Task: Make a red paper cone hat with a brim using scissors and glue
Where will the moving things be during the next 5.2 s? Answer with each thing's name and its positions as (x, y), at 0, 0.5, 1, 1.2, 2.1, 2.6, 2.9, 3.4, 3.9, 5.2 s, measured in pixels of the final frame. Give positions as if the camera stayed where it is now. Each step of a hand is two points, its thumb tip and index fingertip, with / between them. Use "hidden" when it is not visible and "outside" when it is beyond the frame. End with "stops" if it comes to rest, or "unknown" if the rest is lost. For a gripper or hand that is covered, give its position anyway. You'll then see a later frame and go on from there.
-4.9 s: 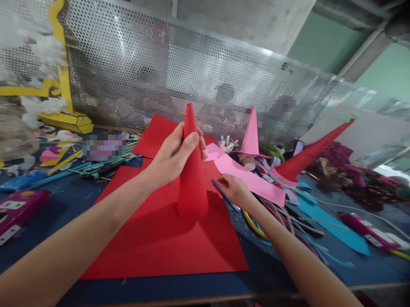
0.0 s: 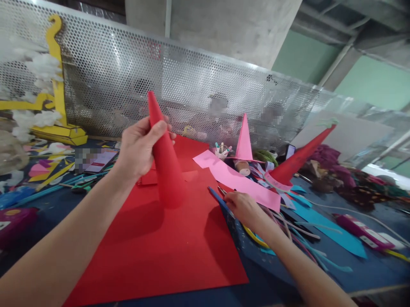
red paper cone: (165, 156) (184, 175) (187, 177) (187, 176) (177, 161) (148, 143) (162, 153) (189, 176) (192, 179) (195, 181)
blue pen: (221, 203) (223, 189) (235, 183) (221, 183) (214, 197) (200, 217) (217, 195) (231, 183) (217, 194) hidden
left hand: (166, 120)/(167, 120) (199, 148)/(199, 148) (205, 155)/(203, 155) (205, 156)/(204, 156) (186, 135)/(187, 132) (148, 108)/(147, 112) (165, 120)/(167, 123) (204, 151)/(202, 152) (209, 163)/(207, 159) (212, 168)/(210, 165)
right hand: (229, 200)/(225, 204) (228, 190)/(223, 182) (232, 185)/(229, 183) (217, 181)/(220, 183) (207, 196)/(202, 189) (198, 223)/(192, 218) (212, 199)/(209, 193) (230, 180)/(226, 181) (212, 190)/(212, 193) unknown

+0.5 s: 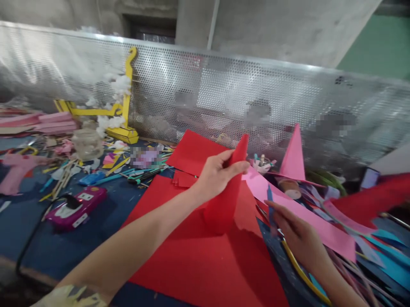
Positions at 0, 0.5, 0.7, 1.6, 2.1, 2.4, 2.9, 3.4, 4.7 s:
red paper cone: (229, 188) (233, 191) (233, 190) (227, 172) (199, 152) (209, 162) (236, 190) (240, 194) (244, 197)
blue pen: (271, 211) (292, 210) (275, 206) (263, 220) (249, 240) (264, 217) (286, 209) (269, 218) hidden
left hand: (251, 163)/(249, 162) (260, 171)/(254, 171) (259, 172)/(254, 171) (241, 148)/(239, 144) (206, 120)/(202, 123) (219, 132)/(217, 134) (258, 167)/(253, 167) (264, 181)/(259, 175) (268, 187)/(262, 183)
right hand: (274, 214)/(266, 202) (284, 209)/(278, 207) (263, 201)/(265, 203) (247, 215)/(241, 205) (236, 243)/(230, 236) (252, 219)/(248, 211) (280, 203)/(273, 203) (256, 209)/(254, 213) unknown

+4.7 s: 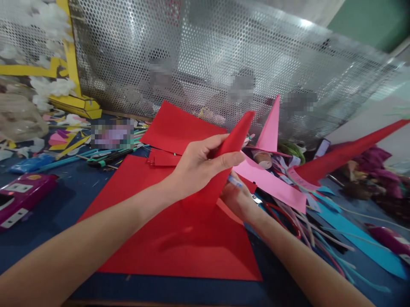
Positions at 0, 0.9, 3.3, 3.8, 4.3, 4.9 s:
blue pen: hidden (226, 199) hidden hidden hidden (242, 182)
left hand: (248, 157)/(242, 153) (248, 159)/(240, 154) (248, 158)/(243, 164) (248, 158)/(243, 163) (248, 159)/(244, 165) (256, 163)/(248, 162)

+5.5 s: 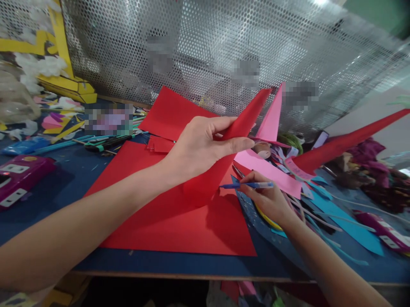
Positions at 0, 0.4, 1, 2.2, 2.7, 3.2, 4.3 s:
red paper cone: (223, 156) (223, 157) (222, 157) (225, 145) stops
blue pen: (247, 185) (251, 197) (251, 209) (193, 204) (189, 204) (191, 206) (202, 208)
left hand: (260, 142)/(252, 144) (258, 142)/(251, 143) (261, 140)/(251, 144) (256, 133)/(247, 143) stops
right hand: (240, 185)/(242, 187) (245, 197)/(246, 198) (243, 209)/(245, 212) (187, 197)/(182, 189) (185, 198)/(181, 188) (185, 200)/(182, 190) (199, 208)/(189, 201)

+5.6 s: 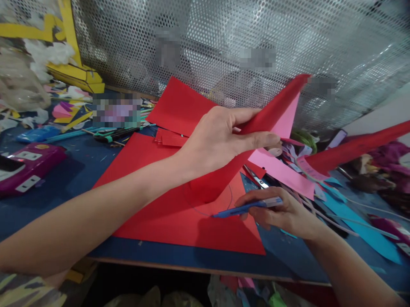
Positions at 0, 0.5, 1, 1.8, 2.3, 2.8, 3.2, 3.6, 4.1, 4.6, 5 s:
red paper cone: (245, 148) (246, 148) (245, 147) (246, 150) (244, 152) (214, 85) (200, 61) (186, 52) (187, 59) (197, 62) (236, 140)
blue pen: (249, 207) (258, 205) (260, 203) (255, 173) (253, 170) (260, 167) (252, 177) (243, 174) (217, 180) (246, 174) (251, 172)
left hand: (298, 128)/(276, 141) (294, 132)/(276, 142) (286, 138)/(278, 139) (284, 141)/(270, 142) (289, 138)/(270, 137) (237, 26)/(233, 37) outside/(218, 11) outside outside/(204, 10) outside/(224, 26) (269, 114)/(258, 114)
right hand: (248, 208)/(237, 212) (258, 207)/(247, 209) (258, 205)/(249, 206) (264, 181)/(251, 168) (259, 177)/(245, 166) (252, 174)/(247, 170) (242, 188)/(240, 176) (241, 177)/(229, 164) (207, 176)/(207, 179) (229, 168)/(226, 169) (265, 185)/(245, 170)

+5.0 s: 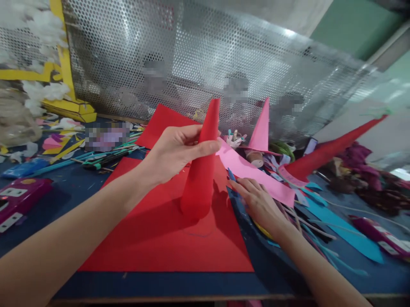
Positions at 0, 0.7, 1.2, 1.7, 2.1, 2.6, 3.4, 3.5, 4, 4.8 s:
red paper cone: (204, 164) (218, 179) (215, 181) (215, 182) (216, 181) (216, 182) (214, 181) (215, 182) (219, 173) (217, 178)
blue pen: (234, 185) (231, 178) (226, 171) (228, 164) (228, 164) (229, 167) hidden hidden hidden hidden
left hand: (222, 144)/(219, 142) (241, 167)/(236, 163) (238, 168)/(235, 161) (235, 168)/(233, 162) (237, 168)/(234, 163) (239, 168)/(238, 163) (240, 173)/(234, 169) (240, 175)/(235, 170) (246, 164)/(238, 157) (250, 172)/(238, 169)
right hand: (248, 197)/(229, 184) (233, 177)/(226, 173) (230, 176)/(224, 175) (232, 169)/(228, 163) (230, 169)/(228, 165) (231, 171)/(226, 166) (208, 202)/(202, 183) (208, 202)/(202, 182) (226, 194)/(215, 177) (206, 221)/(203, 193)

